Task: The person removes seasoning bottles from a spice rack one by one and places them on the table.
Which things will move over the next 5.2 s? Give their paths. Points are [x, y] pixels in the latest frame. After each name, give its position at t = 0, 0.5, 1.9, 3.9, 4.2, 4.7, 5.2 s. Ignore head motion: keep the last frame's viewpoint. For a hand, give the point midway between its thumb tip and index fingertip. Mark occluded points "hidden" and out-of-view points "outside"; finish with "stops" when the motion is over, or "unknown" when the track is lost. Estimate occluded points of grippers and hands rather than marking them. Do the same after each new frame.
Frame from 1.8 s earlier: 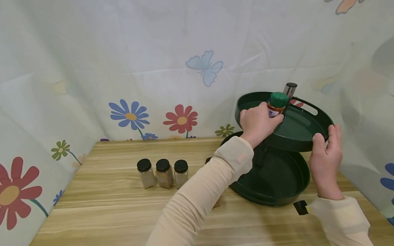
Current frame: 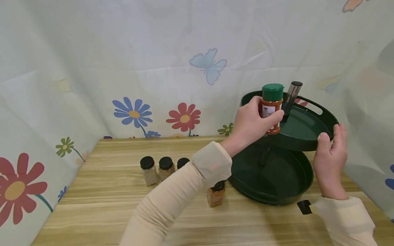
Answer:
green-capped red spice bottle: [272, 109] [265, 122] [225, 147] [194, 177] [193, 180] [191, 185] hidden
left hand: [276, 110] [268, 122] [232, 146] [202, 175] [200, 179] [198, 183] unknown

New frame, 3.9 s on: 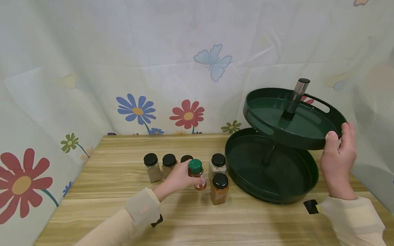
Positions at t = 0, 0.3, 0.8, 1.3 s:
green-capped red spice bottle: [197, 175] [196, 178] [194, 182] hidden
left hand: [205, 173] [204, 177] [201, 181] unknown

